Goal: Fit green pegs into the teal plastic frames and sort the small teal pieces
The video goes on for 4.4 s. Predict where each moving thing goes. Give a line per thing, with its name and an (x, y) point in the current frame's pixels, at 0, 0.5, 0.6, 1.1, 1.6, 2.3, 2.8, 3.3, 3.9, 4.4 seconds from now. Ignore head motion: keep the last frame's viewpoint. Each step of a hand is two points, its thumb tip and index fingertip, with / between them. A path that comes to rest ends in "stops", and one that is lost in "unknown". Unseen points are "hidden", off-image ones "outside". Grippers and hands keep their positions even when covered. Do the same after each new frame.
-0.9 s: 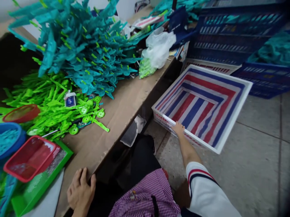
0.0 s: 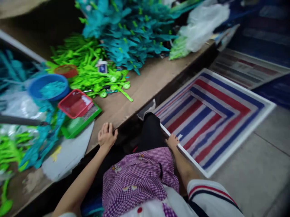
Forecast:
white crate with striped lining: (211, 119) (200, 122) (201, 122) (196, 116) (168, 108) stops
blue bowl of teal pieces: (49, 89) (49, 89) (49, 89) (49, 89) (49, 89) (49, 89) (51, 88) (41, 88) (60, 157) (51, 161)
small round red basket: (66, 71) (66, 71) (66, 71) (66, 71) (66, 71) (66, 72) (87, 81) (112, 99) (99, 105) (99, 105)
left hand: (115, 129)/(111, 123) (116, 129)/(113, 122) (117, 129)/(113, 123) (114, 134)/(110, 127) (90, 177)/(91, 172) (53, 117)/(51, 115) (50, 93)/(51, 95) (45, 106)/(44, 106) (61, 174)/(66, 175) (46, 170)/(39, 171)
right hand: (166, 138)/(170, 135) (165, 138)/(172, 134) (165, 139)/(172, 134) (165, 140)/(170, 136) (110, 123)/(111, 121) (68, 79)/(70, 81) (92, 91)/(92, 92) (119, 111)/(116, 110) (64, 146)/(66, 142) (70, 155)/(66, 150)

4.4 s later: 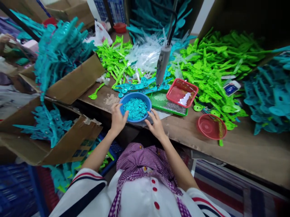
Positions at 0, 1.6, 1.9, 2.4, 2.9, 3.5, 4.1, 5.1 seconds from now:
small round red basket: (212, 127) (204, 127) stops
handful of small teal pieces: hidden (131, 101) (166, 119) (159, 118) (158, 117) (158, 118) (152, 125) (167, 130)
small teal piece: hidden hidden hidden (169, 123) (170, 133) (170, 133) (170, 134) hidden
left hand: (131, 110)/(126, 105) (132, 90)/(134, 93) (166, 105)/(167, 109) (160, 110)/(161, 113) (157, 109)/(158, 112) (159, 110)/(160, 113) (153, 117)/(154, 120) (175, 123)/(172, 127)
right hand: (146, 120)/(145, 112) (194, 136)/(194, 135) (187, 138)/(193, 129) (171, 122)/(170, 123) (177, 122)/(177, 123) (207, 123)/(207, 124) (172, 138)/(172, 132) (171, 124)/(168, 120)

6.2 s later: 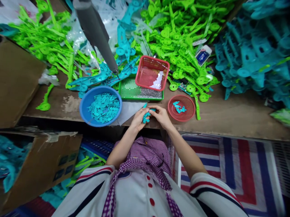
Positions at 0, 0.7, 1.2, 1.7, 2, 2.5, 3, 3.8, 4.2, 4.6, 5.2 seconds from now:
handful of small teal pieces: (146, 117) (139, 117) (135, 122) (134, 121) (134, 121) (134, 122) (143, 123) (141, 116) (137, 110) stops
left hand: (151, 108)/(148, 110) (143, 110)/(140, 109) (140, 113)/(136, 113) (138, 113)/(135, 114) (138, 113)/(134, 113) (139, 114)/(136, 114) (149, 116)/(147, 116) (142, 109)/(142, 109) (137, 105)/(136, 104) (135, 104)/(136, 100) (139, 105)/(137, 101)
right hand: (148, 111)/(148, 107) (151, 111)/(151, 106) (149, 113)/(144, 108) (146, 115)/(144, 113) (145, 115)/(142, 111) (148, 113)/(147, 113) (170, 107)/(170, 104) (143, 121)/(143, 113) (137, 113)/(139, 104) (141, 107)/(140, 104) (149, 107)/(150, 102)

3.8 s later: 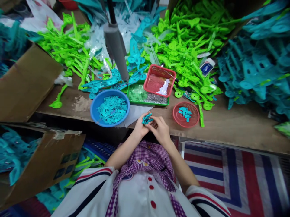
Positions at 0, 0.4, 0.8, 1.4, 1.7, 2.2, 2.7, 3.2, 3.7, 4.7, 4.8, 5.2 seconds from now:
small round red basket: (186, 115) (186, 115) (186, 115) (186, 115) (186, 115) (186, 115) (186, 115) (186, 115) (186, 115) (186, 115) (187, 114) (176, 106)
handful of small teal pieces: (147, 119) (144, 113) (144, 112) (144, 113) (144, 113) (143, 114) (144, 114) (144, 114) (149, 122) (142, 121) (142, 118) (153, 112)
small teal piece: hidden hidden hidden (154, 112) (157, 121) (157, 121) (157, 121) (157, 121) hidden hidden hidden hidden
left hand: (149, 112)/(149, 112) (144, 108)/(143, 107) (142, 108)/(143, 103) (146, 109)/(145, 105) (145, 109)/(144, 105) (144, 109)/(144, 105) (144, 110)/(144, 106) (145, 111)/(146, 106) (151, 118)/(153, 114) (145, 117)/(145, 114) (145, 113)/(147, 108) (153, 106)/(155, 104)
right hand: (150, 123)/(150, 117) (144, 116)/(146, 108) (147, 111)/(146, 107) (156, 111)/(157, 107) (160, 111)/(159, 107) (185, 115)/(189, 109) (191, 115)/(193, 109) (156, 120)/(155, 119) (166, 119)/(167, 111) (192, 116)/(196, 112) (195, 116)/(200, 113) (187, 113)/(191, 104)

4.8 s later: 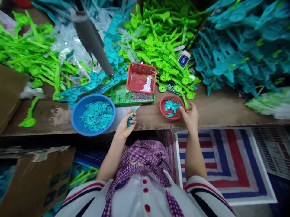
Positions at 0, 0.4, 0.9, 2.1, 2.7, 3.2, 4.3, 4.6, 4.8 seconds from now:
small round red basket: (172, 107) (160, 102) (147, 97) (174, 106) stops
handful of small teal pieces: (130, 120) (141, 111) (140, 107) (140, 116) (137, 116) (137, 116) (127, 131) (126, 129) (126, 126)
small teal piece: hidden hidden (125, 109) (125, 109) (125, 109) (125, 109) (125, 109) (124, 109) (135, 109)
left hand: (133, 114)/(134, 109) (140, 105)/(141, 103) (136, 103)/(141, 97) (138, 110)/(141, 107) (137, 111)/(140, 107) (136, 112)/(139, 107) (126, 125)/(128, 120) (124, 123)/(127, 119) (125, 121)/(129, 115)
right hand: (179, 107)/(184, 104) (171, 106)/(173, 98) (150, 109)/(149, 103) (144, 112)/(142, 109) (172, 104)/(173, 102) (187, 103)/(187, 101) (125, 111)/(124, 109) (127, 110)/(126, 111) (132, 111)/(132, 111)

